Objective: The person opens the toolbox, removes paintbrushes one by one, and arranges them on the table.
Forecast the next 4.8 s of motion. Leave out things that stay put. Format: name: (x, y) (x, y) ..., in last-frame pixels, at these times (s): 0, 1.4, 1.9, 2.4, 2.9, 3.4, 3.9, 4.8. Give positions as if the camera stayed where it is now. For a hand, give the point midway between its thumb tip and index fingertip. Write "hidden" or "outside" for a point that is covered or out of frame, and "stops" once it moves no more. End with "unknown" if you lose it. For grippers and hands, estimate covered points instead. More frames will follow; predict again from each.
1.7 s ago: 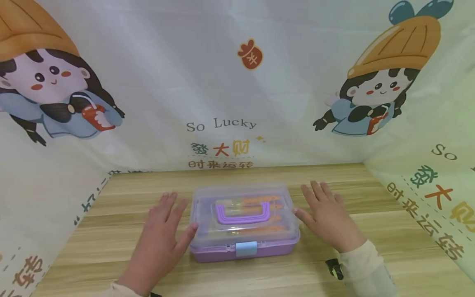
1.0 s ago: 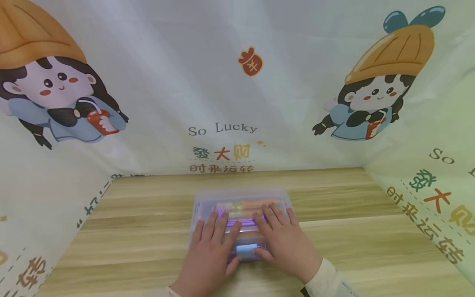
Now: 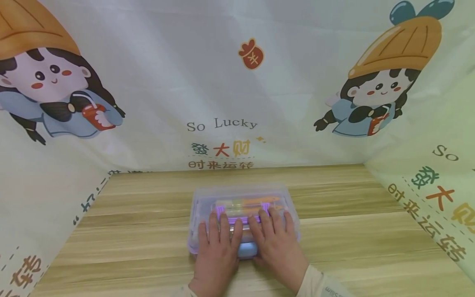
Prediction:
left hand: (230, 229) (232, 225) (233, 234) (234, 238) (232, 236) (232, 236) (223, 231) (215, 228)
right hand: (245, 232) (245, 231) (246, 230) (245, 235) (245, 238) (244, 236) (251, 226) (262, 218)

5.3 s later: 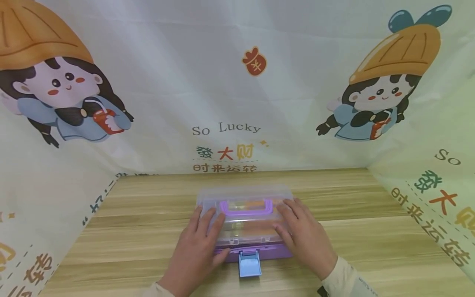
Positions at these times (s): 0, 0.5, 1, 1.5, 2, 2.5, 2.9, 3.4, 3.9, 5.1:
purple toolbox with clear lid: (247, 224) (247, 223) (247, 221) (246, 221) (246, 220) (246, 218) (246, 215) (247, 213) stops
left hand: (222, 225) (220, 214) (219, 206) (218, 210) (219, 215) (223, 221) (224, 225) stops
right hand: (266, 211) (265, 209) (263, 206) (264, 201) (265, 192) (264, 184) (263, 178) (260, 167) (258, 160) (254, 166)

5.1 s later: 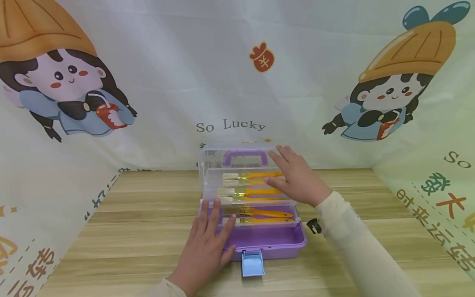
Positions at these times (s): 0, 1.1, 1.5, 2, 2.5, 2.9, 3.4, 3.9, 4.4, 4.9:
orange-handled paintbrush: (260, 213) (260, 213) (260, 213) (260, 213) (260, 213) (260, 213) (260, 213) (260, 213) (260, 213) (258, 200)
right hand: (259, 165) (245, 176) (245, 172) (243, 169) (242, 168) (243, 168) (243, 169) (244, 173) (241, 188) (243, 192)

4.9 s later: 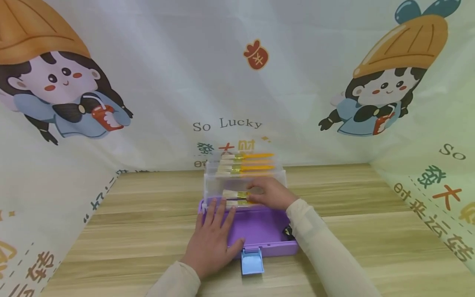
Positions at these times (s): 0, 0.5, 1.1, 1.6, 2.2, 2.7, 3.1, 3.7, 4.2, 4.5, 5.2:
orange-handled paintbrush: (252, 196) (252, 195) (252, 194) (252, 194) (252, 192) (251, 190) (252, 187) (263, 179) (301, 176) (323, 179) (320, 188)
right hand: (241, 190) (242, 191) (241, 191) (241, 192) (240, 191) (239, 189) (240, 187) (250, 179) (285, 175) (306, 178) (305, 185)

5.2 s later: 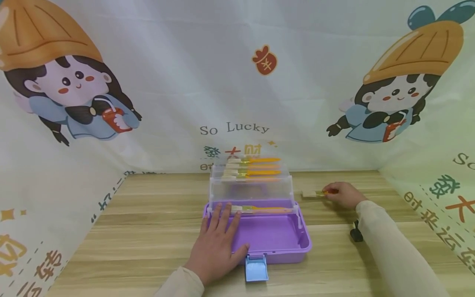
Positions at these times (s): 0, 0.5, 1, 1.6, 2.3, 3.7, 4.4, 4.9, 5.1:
orange-handled paintbrush: (262, 210) (262, 210) (262, 210) (262, 210) (260, 208) (259, 204) (259, 203) stops
right hand: (311, 191) (310, 195) (297, 178) (254, 193) (244, 198) stops

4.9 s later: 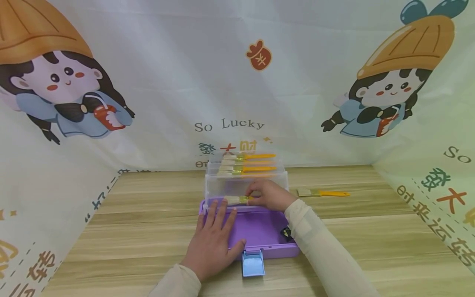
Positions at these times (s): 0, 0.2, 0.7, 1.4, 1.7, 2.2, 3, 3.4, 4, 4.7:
orange-handled paintbrush: (254, 199) (254, 196) (254, 195) (254, 195) (254, 190) (259, 185) (305, 175) (327, 195) (329, 201) (328, 202)
right hand: (240, 197) (239, 196) (240, 194) (240, 194) (240, 189) (242, 182) (289, 174) (309, 191) (311, 198) (309, 200)

